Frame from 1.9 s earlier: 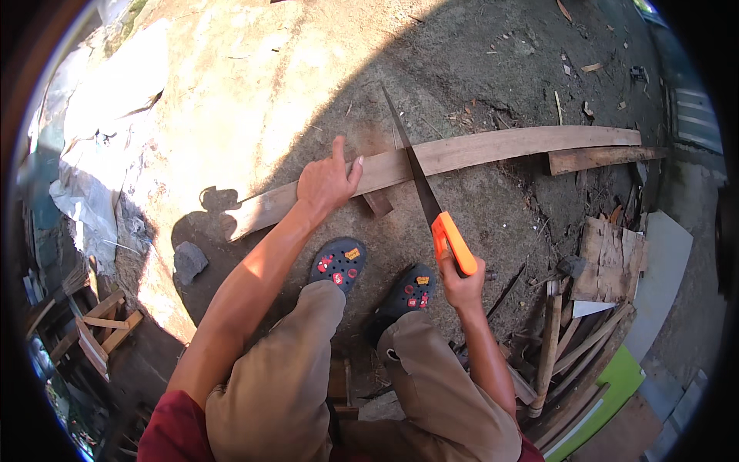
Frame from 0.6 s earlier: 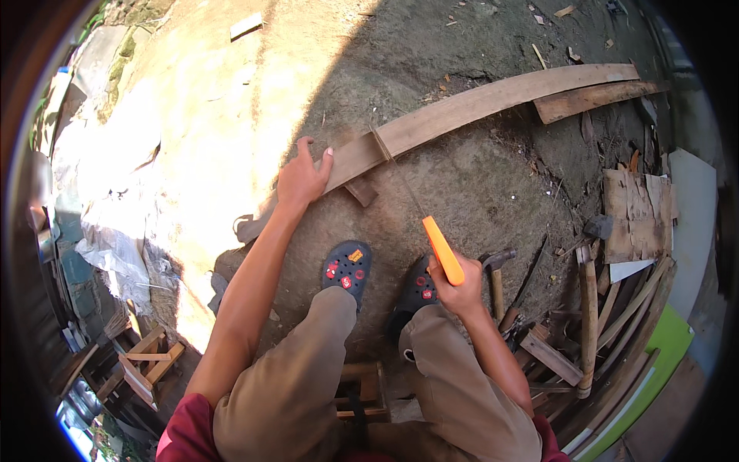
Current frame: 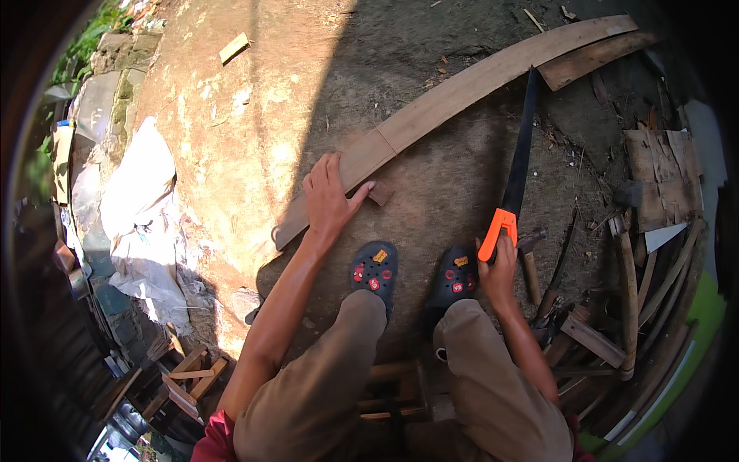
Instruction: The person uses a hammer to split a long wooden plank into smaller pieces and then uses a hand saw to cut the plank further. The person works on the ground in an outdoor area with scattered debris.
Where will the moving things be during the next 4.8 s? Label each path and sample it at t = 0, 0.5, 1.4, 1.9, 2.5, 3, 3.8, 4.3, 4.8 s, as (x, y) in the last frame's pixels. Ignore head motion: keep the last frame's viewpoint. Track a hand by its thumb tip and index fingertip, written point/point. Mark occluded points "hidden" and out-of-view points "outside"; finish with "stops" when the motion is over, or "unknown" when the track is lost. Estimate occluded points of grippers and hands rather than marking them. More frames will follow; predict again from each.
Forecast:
hand saw with orange handle: (516, 179) (516, 180) (505, 185) (505, 182) (507, 185) (499, 190) stops
long wooden plank: (445, 99) (442, 100) (432, 104) (419, 113) (418, 116) (433, 105) (455, 126) (455, 133) (451, 135)
left hand: (371, 185)/(342, 151) (384, 166)/(365, 130) (374, 170)/(375, 146) (378, 170)/(376, 139) (388, 163)/(383, 125) (392, 158)/(354, 128) (404, 194)/(377, 165) (400, 198)/(375, 167) (381, 186)/(370, 168)
right hand: (481, 246)/(493, 242) (477, 248)/(494, 239) (480, 249)/(485, 240) (483, 246)/(488, 239) (485, 244)/(489, 238) (533, 251)/(556, 237) (506, 258)/(525, 241) (524, 278)/(539, 264) (528, 265)/(526, 266)

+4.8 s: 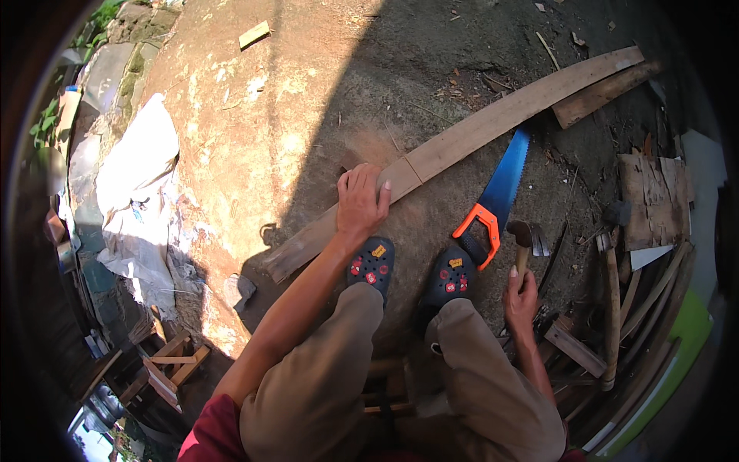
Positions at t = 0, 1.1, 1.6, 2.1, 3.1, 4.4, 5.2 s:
claw hammer with wooden handle: (522, 256) hidden (607, 23) (506, 146) (537, 199) (528, 169) (515, 161)
long wooden plank: (456, 142) (458, 135) (472, 138) (465, 140) (485, 140) (477, 145) (549, 119)
left hand: (385, 184)/(376, 165) (323, 186)/(302, 179) (357, 191)/(321, 170) (360, 239)/(346, 198) (359, 263)/(347, 229) (349, 259)/(335, 227) (360, 279)/(345, 244)

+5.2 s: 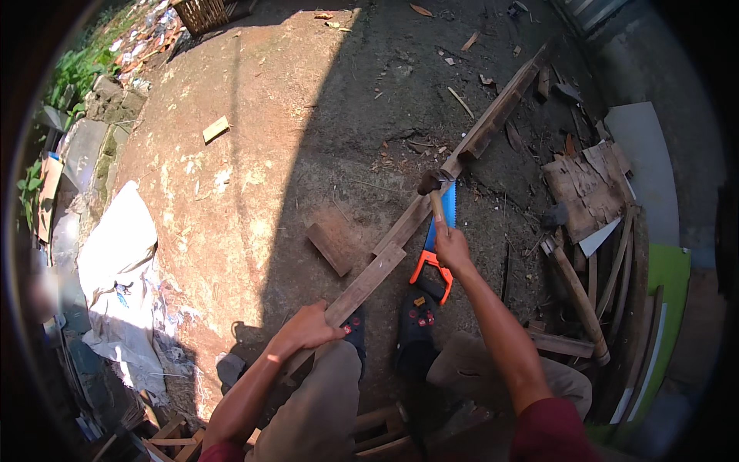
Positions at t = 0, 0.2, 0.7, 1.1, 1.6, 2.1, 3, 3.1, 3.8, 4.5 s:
claw hammer with wooden handle: (436, 206) (467, 143) (501, 219) (465, 290) (433, 327) (432, 334) hidden hidden hidden hidden
short piece of wooden plank: (344, 306) (314, 271) (280, 276) (284, 302) (323, 418) (319, 346) (395, 396) (400, 397) (414, 442) outside
machete: (505, 275) (505, 275) (505, 275) (505, 275) (505, 275) (493, 280) (598, 299) (607, 305) outside (620, 291)
left hand: (333, 331)/(314, 308) (316, 304)/(299, 278) (295, 325)/(278, 283) (291, 363)/(266, 314) (363, 438)/(357, 427) (359, 362)/(335, 333) (424, 400)/(385, 368) (428, 400)/(388, 369) (419, 458)/(419, 427) outside/(356, 443)
right hand: (425, 214)/(428, 238) (471, 164)/(463, 196) (512, 241)/(512, 268) (464, 308)/(466, 307) (452, 342)/(467, 335) (478, 313)/(493, 305) (570, 350)/(567, 344) (576, 357)/(574, 350) outside (610, 335)/(608, 327)

